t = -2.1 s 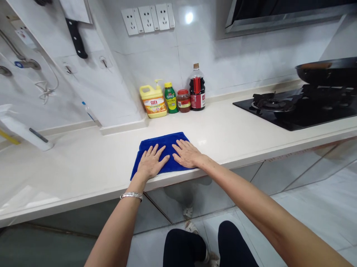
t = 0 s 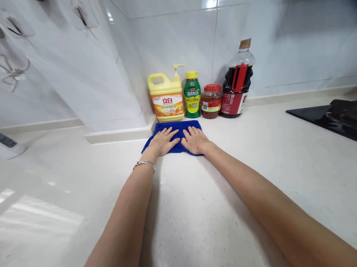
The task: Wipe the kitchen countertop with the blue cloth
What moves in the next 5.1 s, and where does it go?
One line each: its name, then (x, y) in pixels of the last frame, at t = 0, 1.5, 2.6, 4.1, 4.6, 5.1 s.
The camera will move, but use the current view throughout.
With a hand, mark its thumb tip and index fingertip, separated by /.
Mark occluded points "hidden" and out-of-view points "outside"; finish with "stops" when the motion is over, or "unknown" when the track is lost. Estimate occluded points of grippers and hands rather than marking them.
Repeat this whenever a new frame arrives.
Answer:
blue cloth: (177, 138) (188, 204) (188, 214) (138, 215) (106, 217) (96, 250)
left hand: (179, 139)/(177, 131) (194, 222)/(174, 186) (197, 229)/(176, 191) (130, 235)/(134, 196) (97, 223)/(104, 195) (83, 266)/(88, 222)
right hand: (181, 139)/(184, 130) (205, 214)/(204, 181) (210, 225)/(207, 186) (151, 227)/(163, 190) (108, 230)/(128, 192) outside/(124, 215)

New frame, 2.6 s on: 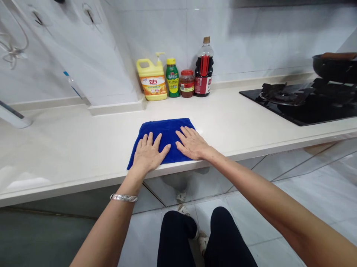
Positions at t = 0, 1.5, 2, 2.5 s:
blue cloth: (166, 142) (137, 147) (117, 150) (116, 158)
left hand: (169, 145)/(159, 134) (134, 151)/(134, 140) (113, 150)/(113, 141) (112, 162)/(107, 150)
right hand: (176, 143)/(177, 131) (145, 148)/(151, 135) (121, 152)/(129, 138) (123, 161)/(129, 146)

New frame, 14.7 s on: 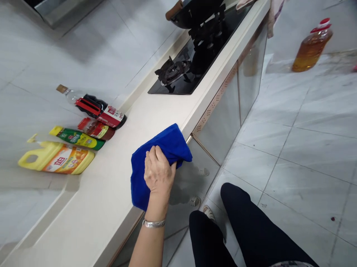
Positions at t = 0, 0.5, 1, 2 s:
blue cloth: (157, 162) (172, 142) (171, 148) (169, 157)
left hand: (172, 160)/(160, 144) (186, 140)/(177, 123) (167, 159)/(166, 143) (125, 175)/(133, 172)

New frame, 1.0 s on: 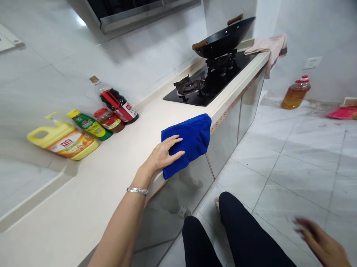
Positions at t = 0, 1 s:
blue cloth: (186, 143) (184, 151)
left hand: (182, 152)/(182, 139) (137, 162)/(143, 162)
right hand: (287, 205)/(283, 203) (184, 165)/(182, 150)

